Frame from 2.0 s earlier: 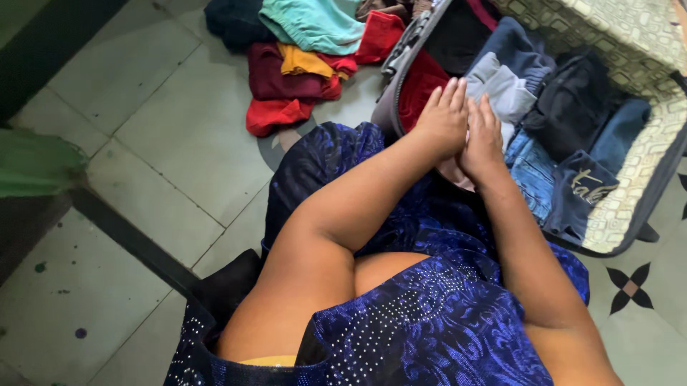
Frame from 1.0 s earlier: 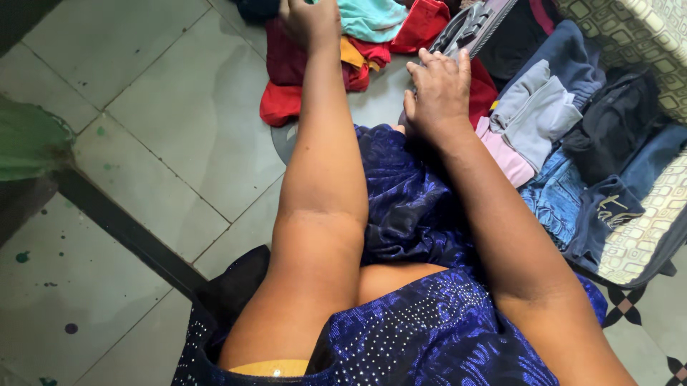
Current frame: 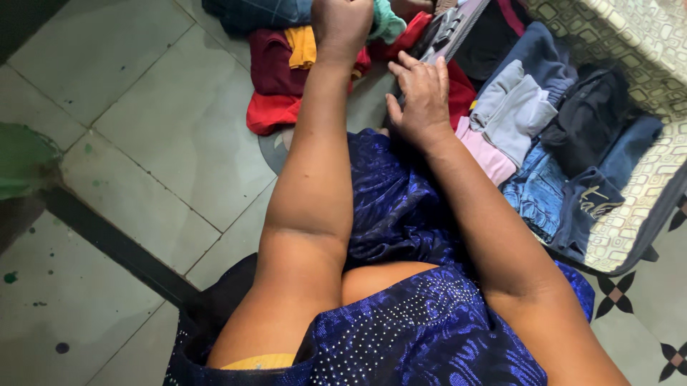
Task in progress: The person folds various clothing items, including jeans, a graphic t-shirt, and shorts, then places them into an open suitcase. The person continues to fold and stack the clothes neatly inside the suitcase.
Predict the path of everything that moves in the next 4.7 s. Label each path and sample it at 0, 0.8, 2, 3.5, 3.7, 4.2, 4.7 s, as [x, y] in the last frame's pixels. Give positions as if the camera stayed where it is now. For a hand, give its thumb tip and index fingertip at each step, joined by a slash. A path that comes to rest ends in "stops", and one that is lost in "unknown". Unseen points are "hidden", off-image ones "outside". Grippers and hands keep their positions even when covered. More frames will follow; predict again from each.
mint green shorts: [384, 19] [504, 63] [526, 133] [604, 146] [544, 142] [532, 148] [524, 146]
left hand: outside/[356, 1] [485, 15]/[476, 13] [521, 60]/[510, 44] [671, 176]/outside outside [670, 385]/outside outside
right hand: [388, 100]/[392, 64] [579, 76]/[583, 57] [636, 108]/[641, 112] [654, 161]/outside [654, 159]/[680, 135] [642, 164]/[664, 146] [619, 166]/[647, 141]

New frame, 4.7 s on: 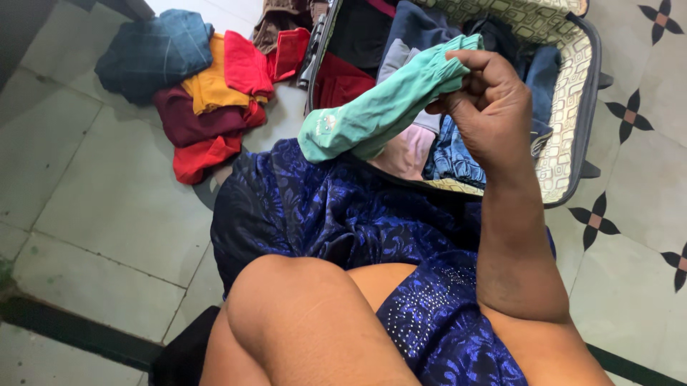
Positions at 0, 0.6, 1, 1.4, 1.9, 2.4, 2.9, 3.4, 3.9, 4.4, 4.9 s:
mint green shorts: [389, 102] [393, 101] [425, 60] [431, 54] [432, 63] [413, 55] [527, 16] [547, 9] [535, 3] outside [409, 89]
left hand: [472, 96]/[474, 61] [472, 77]/[469, 38] [477, 84]/[471, 40] [450, 60]/[440, 31] [419, 39]/[430, 27] [454, 74]/[467, 32] [388, 62]/[402, 19] [442, 88]/[443, 80] [435, 89]/[427, 85] [364, 24]/[367, 16] [359, 94]/[360, 85]
right hand: [442, 85]/[448, 57] [439, 88]/[446, 60] [457, 62]/[457, 35] [450, 61]/[483, 8] [472, 51]/[488, 31] [468, 40]/[485, 16] outside outside outside outside [477, 89]/[472, 92]

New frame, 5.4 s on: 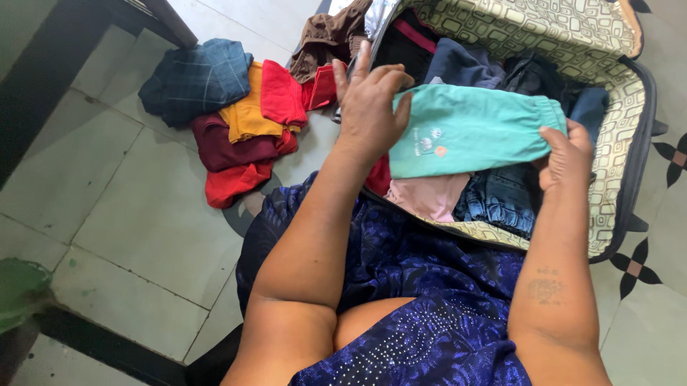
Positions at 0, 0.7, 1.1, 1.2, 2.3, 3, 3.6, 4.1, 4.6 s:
mint green shorts: [476, 130] [447, 135] [430, 127] [429, 127] [434, 133] [434, 133] [437, 130] [441, 136] [433, 131]
left hand: [410, 96]/[408, 83] [438, 118]/[431, 105] [445, 132]/[437, 125] [440, 126]/[440, 124] [447, 157]/[452, 117] [452, 152]/[456, 124] [443, 116]/[437, 104] [440, 114]/[437, 91] [425, 112]/[426, 77]
right hand: [541, 128]/[553, 117] [478, 145]/[489, 126] [443, 168]/[450, 142] [441, 168]/[451, 138] [467, 148]/[470, 142] [470, 151]/[472, 143] [425, 180]/[469, 132] [460, 158]/[471, 147] [415, 186]/[451, 147]

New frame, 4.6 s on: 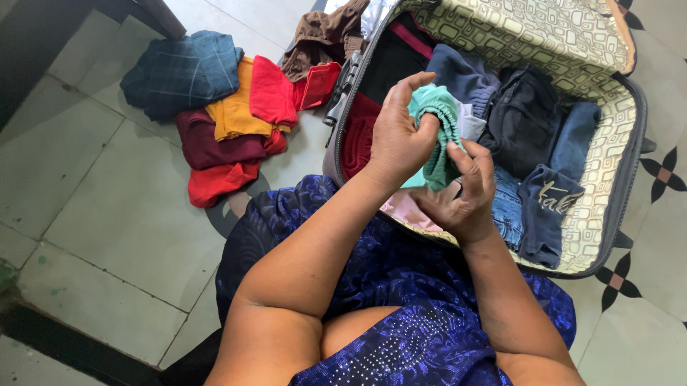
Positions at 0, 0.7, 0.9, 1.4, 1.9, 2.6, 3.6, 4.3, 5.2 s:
mint green shorts: [435, 134] [485, 116] [481, 127] [474, 136] [474, 136] [475, 132] [475, 129] [492, 127] [456, 136]
left hand: [427, 113]/[429, 78] [416, 84]/[392, 68] [423, 107]/[401, 78] [418, 141]/[405, 103] [414, 146]/[397, 98] [412, 135]/[389, 102] [430, 134]/[407, 99] [423, 141]/[432, 102] [389, 81]/[375, 43]
right hand: [415, 189]/[453, 151] [560, 111]/[583, 88] [555, 114]/[580, 90] [552, 134]/[542, 129] [535, 137]/[533, 125] [494, 141]/[500, 132] [473, 137]/[469, 134] [579, 132]/[558, 118] [595, 135]/[604, 124]

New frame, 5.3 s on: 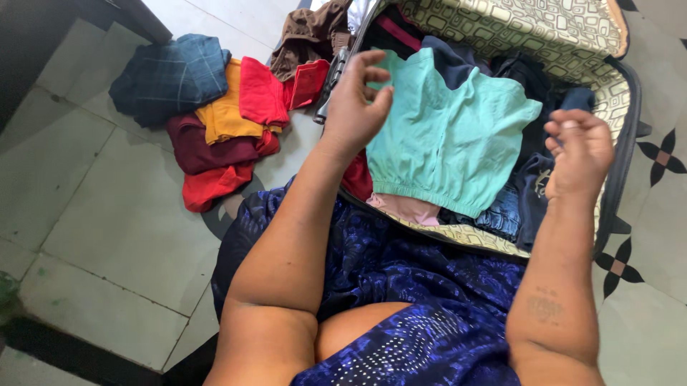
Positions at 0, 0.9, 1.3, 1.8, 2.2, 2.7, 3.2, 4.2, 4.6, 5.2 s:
mint green shorts: [448, 133] [450, 134] [448, 130] [451, 129] [449, 126] [462, 136] [486, 218] [467, 202] [477, 203] [487, 206]
left hand: [389, 92]/[380, 58] [380, 188]/[394, 158] [385, 174]/[390, 158] [398, 151]/[397, 145] [414, 127]/[410, 117] [433, 115]/[444, 98] [415, 208]/[437, 177] [419, 180]/[417, 155] [422, 174]/[435, 153] [479, 277]/[512, 264]
right hand: [565, 122]/[568, 115] [466, 226]/[467, 188] [469, 227]/[463, 192] [465, 226]/[465, 190] [467, 213]/[472, 184] [526, 180]/[532, 160] [582, 235]/[583, 215] [562, 237]/[564, 226] [570, 212]/[581, 206] [576, 185]/[572, 177]

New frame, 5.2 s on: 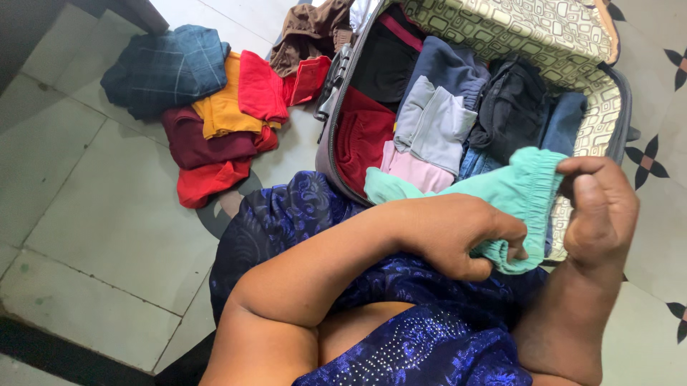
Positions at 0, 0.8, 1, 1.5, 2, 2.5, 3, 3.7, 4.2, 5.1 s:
mint green shorts: [488, 198] [489, 180] [489, 173] [486, 169] [530, 147] [467, 117] [436, 133] [430, 122] [431, 123] [429, 131]
left hand: [478, 269]/[510, 256] [491, 203]/[517, 188] [497, 189]/[522, 168] [493, 185]/[508, 159] [441, 169]/[450, 149] [422, 141]/[441, 82] [432, 201]/[433, 163] [411, 141]/[399, 135] [407, 140]/[380, 108] [414, 129]/[377, 101]
right hand: [571, 179]/[568, 172] [519, 192]/[526, 173] [492, 205]/[535, 151] [535, 175]/[553, 104] [617, 144]/[657, 74] [520, 171]/[524, 148] [490, 179]/[478, 157] [465, 129]/[482, 112] [461, 131]/[479, 120] [448, 144]/[481, 127]

